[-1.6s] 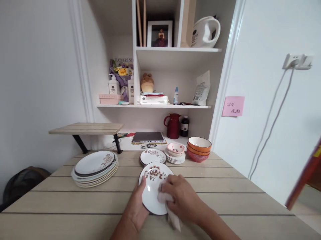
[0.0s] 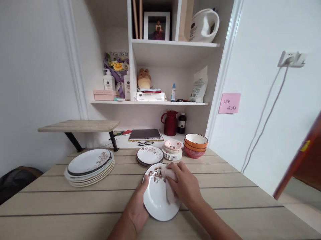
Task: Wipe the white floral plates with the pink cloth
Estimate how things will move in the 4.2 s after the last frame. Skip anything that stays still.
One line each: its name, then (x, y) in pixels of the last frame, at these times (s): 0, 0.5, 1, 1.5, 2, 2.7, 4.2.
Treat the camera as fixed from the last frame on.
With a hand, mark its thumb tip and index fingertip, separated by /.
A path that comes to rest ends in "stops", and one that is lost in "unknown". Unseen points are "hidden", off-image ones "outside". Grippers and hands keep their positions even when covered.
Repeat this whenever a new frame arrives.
white floral plate: (161, 192) (164, 197) (164, 198) (153, 187) (163, 196) stops
pink cloth: (170, 182) (151, 192) (156, 192) (169, 193) (164, 187) (153, 186) (157, 202)
left hand: (150, 176)/(160, 173) (144, 175)/(161, 174) (147, 175)/(164, 176) (145, 176)/(147, 171) (145, 175)/(158, 173) (141, 175)/(160, 176) (144, 175)/(160, 175)
right hand: (172, 177)/(168, 170) (157, 204)/(145, 191) (160, 203)/(151, 192) (172, 195)/(165, 189) (161, 185)/(156, 175) (155, 192)/(149, 178) (156, 195)/(151, 185)

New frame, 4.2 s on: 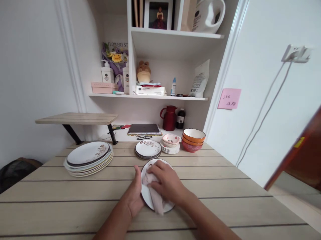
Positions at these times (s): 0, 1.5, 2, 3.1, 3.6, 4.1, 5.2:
white floral plate: (158, 186) (160, 184) (158, 186) (162, 187) (160, 187) (157, 184) (154, 177)
pink cloth: (154, 191) (154, 201) (171, 200) (159, 182) (154, 200) (157, 181) (153, 175)
left hand: (142, 166)/(158, 167) (142, 165)/(158, 169) (145, 166)/(156, 166) (145, 166)/(157, 167) (144, 166)/(158, 168) (149, 169)/(151, 163) unknown
right hand: (153, 185)/(149, 175) (150, 194)/(147, 182) (169, 194)/(165, 183) (159, 176)/(155, 166) (154, 192)/(149, 180) (171, 162)/(169, 150) (166, 165)/(154, 167)

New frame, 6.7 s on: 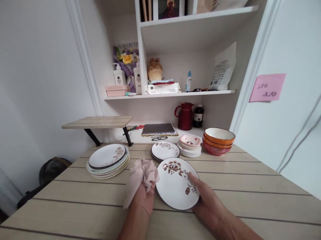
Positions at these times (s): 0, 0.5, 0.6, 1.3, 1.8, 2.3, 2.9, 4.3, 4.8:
white floral plate: (178, 183) (186, 173) (189, 168) (191, 169) (188, 169) stops
pink cloth: (141, 177) (152, 177) (156, 178) (153, 212) (163, 212) (155, 203) (154, 210) (169, 212) (189, 188)
left hand: (145, 171)/(144, 167) (155, 172)/(157, 170) (160, 175)/(164, 172) (121, 218)/(128, 193) (145, 178)/(152, 172) (122, 169)/(126, 164) (121, 212)/(121, 186) (156, 170)/(143, 172) (176, 145)/(174, 137)
right hand: (186, 175)/(180, 175) (194, 168)/(187, 167) (199, 167)/(193, 164) (200, 168)/(198, 164) (197, 168)/(195, 165) (197, 167)/(193, 164) (197, 168)/(194, 165) (195, 167)/(192, 165) (195, 167)/(191, 164)

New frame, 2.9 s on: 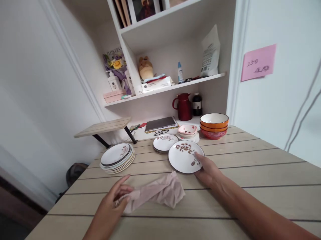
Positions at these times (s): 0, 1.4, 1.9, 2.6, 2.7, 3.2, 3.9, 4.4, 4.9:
pink cloth: (156, 191) (159, 186) (169, 166) (143, 202) (144, 201) (156, 204) (150, 201) (148, 205) (154, 204)
left hand: (129, 194)/(129, 177) (147, 158)/(138, 162) (159, 136)/(158, 130) (115, 183)/(103, 190) (115, 180)/(102, 190) (138, 176)/(140, 175) (122, 189)/(120, 199) (125, 195)/(119, 204) (134, 199)/(133, 198)

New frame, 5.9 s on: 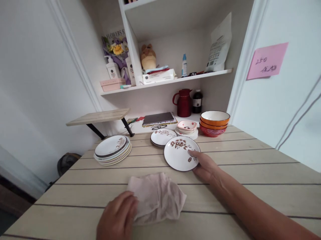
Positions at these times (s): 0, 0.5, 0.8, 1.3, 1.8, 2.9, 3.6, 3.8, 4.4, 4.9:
white floral plate: (182, 153) (181, 153) (181, 153) (182, 154) (181, 153) (171, 161) (168, 160) (168, 160) (177, 152) (175, 154)
pink cloth: (155, 197) (151, 195) (155, 190) (157, 192) (158, 191) (175, 154) (178, 159) (176, 155) (180, 159) (169, 154)
left hand: (133, 206)/(135, 199) (127, 186)/(123, 195) (145, 180)/(141, 185) (141, 194)/(145, 193) (154, 221)/(160, 193) (175, 164)/(174, 148) (178, 169)/(185, 155) (176, 164)/(180, 150) (184, 176)/(184, 156) (176, 166)/(169, 147)
right hand: (187, 152)/(185, 148) (187, 152)/(185, 148) (187, 152)/(185, 149) (187, 152)/(185, 149) (187, 152)/(185, 149) (182, 149)/(169, 151) (184, 147)/(170, 150) (182, 147)/(169, 150) (191, 143)/(178, 146) (189, 145)/(177, 145)

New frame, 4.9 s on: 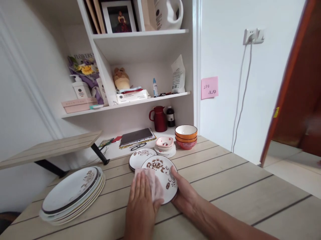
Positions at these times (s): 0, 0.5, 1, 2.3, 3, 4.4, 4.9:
white floral plate: (158, 181) (154, 190) (152, 193) (156, 192) (153, 187) (164, 198) (160, 195)
pink cloth: (150, 183) (152, 182) (160, 191) (149, 190) (153, 203) (160, 174) (143, 196)
left hand: (161, 196)/(150, 174) (158, 197)/(150, 174) (164, 204)/(160, 177) (145, 184)/(158, 179) (142, 185)/(155, 178) (150, 189)/(159, 182) (144, 189)/(153, 179)
right hand: (170, 167)/(158, 169) (164, 173)/(153, 177) (164, 172)/(153, 179) (161, 203)/(147, 192) (162, 208)/(157, 204) (166, 177)/(160, 172) (157, 205)/(146, 208)

